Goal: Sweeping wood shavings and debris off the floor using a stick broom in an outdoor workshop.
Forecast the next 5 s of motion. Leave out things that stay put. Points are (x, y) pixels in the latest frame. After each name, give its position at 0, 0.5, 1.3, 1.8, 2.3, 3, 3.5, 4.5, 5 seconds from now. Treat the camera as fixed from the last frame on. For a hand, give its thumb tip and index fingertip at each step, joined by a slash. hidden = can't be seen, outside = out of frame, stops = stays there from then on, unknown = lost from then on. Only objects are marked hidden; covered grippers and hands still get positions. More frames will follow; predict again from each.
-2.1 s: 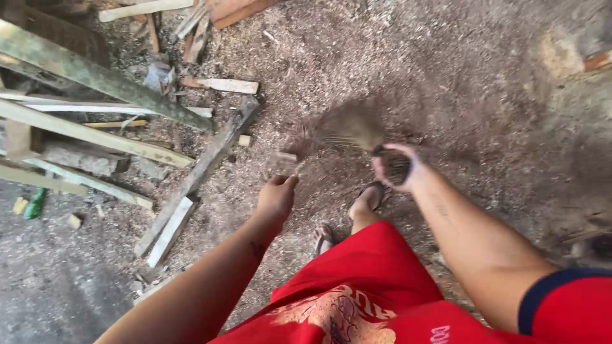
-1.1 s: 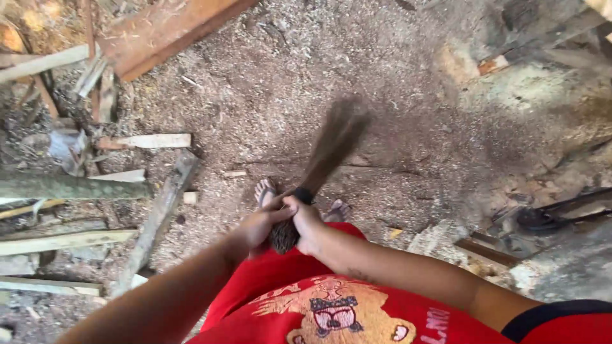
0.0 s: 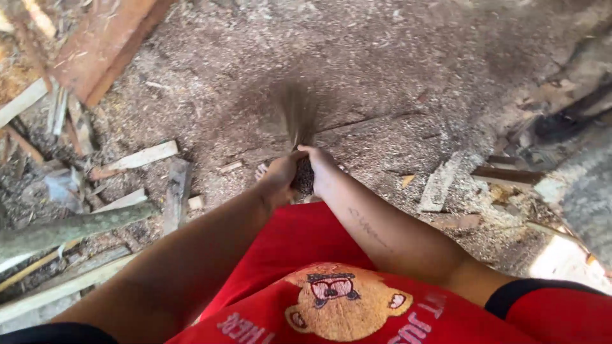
stick broom with black binding: (298, 129) (319, 174) (361, 161) (352, 152) (322, 129) (219, 167) (293, 193) (475, 226) (551, 302)
thin dark brown wooden slat: (330, 132) (330, 132) (330, 132) (300, 142) (281, 147) (155, 168) outside hidden hidden
left hand: (299, 154)/(303, 162) (336, 183)/(330, 184) (274, 173)/(270, 171) (270, 154)/(270, 141) (266, 166)/(263, 152) (14, 184)/outside (191, 222)/(199, 234) (444, 214)/(437, 219) (468, 196)/(459, 202)
right hand: (298, 147)/(293, 160) (331, 182)/(324, 196) (337, 200)/(340, 196) (338, 184)/(343, 184) (310, 175)/(316, 172) (225, 239)/(233, 235) (320, 199)/(307, 208) (460, 256)/(446, 255) outside

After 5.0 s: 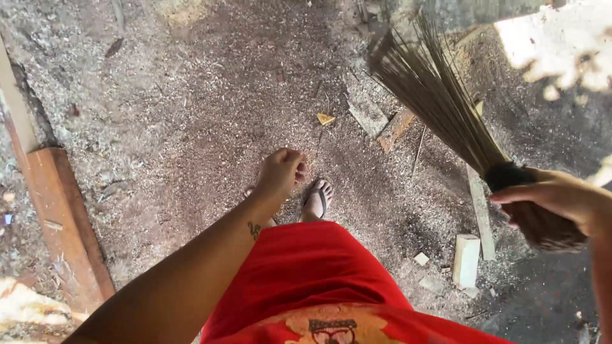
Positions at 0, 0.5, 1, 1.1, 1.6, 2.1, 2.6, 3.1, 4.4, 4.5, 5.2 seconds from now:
stick broom with black binding: (464, 129) (504, 120) (566, 58) (582, 43) (364, 102) (553, 82) (348, 86) (465, 255) (250, 180) (238, 192) (127, 301)
left hand: (301, 154)/(305, 162) (280, 153)/(285, 160) (296, 145)/(303, 156) (297, 148)/(304, 158) (302, 148)/(309, 156) (290, 149)/(299, 157) (306, 145)/(315, 154) (292, 152)/(301, 161) (201, 150)/(234, 161) (206, 181)/(241, 177) outside/(153, 309)
right hand: (500, 199)/(503, 192) (598, 201)/(570, 207) unknown

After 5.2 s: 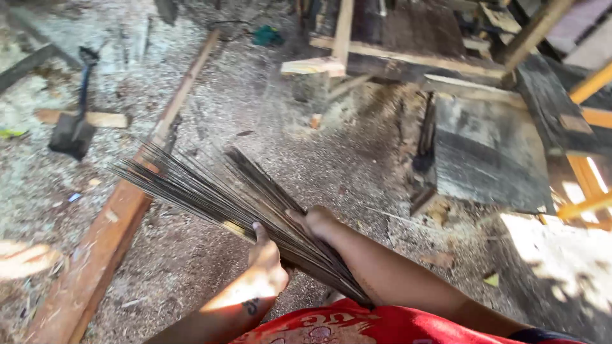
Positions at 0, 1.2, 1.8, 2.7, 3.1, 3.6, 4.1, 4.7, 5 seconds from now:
stick broom with black binding: (263, 225) (268, 207) (253, 222) (244, 154) (267, 77) (257, 15) outside outside outside
left hand: (257, 227)/(279, 235) (274, 208)/(298, 225) (258, 232)/(283, 247) (252, 164)/(272, 175) (265, 71)/(282, 96) (256, 12)/(265, 27) outside outside outside
right hand: (287, 213)/(307, 226) (307, 238)/(324, 244) (296, 236)/(312, 243) (295, 177)/(311, 176) (309, 108)/(315, 122) (274, 29)/(279, 54) outside/(282, 11) outside outside/(357, 2)

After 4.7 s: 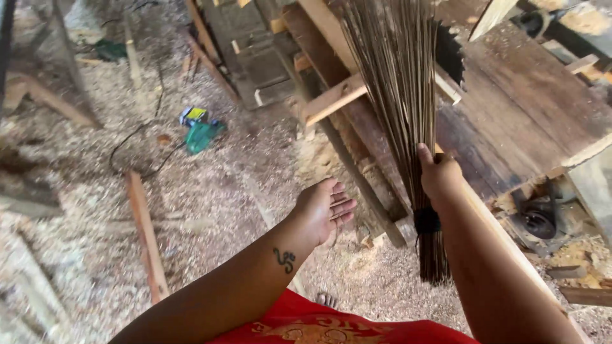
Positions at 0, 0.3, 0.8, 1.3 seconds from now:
stick broom with black binding: (413, 129) (412, 103) hidden hidden
left hand: (332, 178)/(340, 189) (275, 112)/(281, 120) (224, 43)/(231, 51) outside
right hand: (420, 147)/(427, 165) (401, 126)/(426, 121) (300, 14)/outside outside

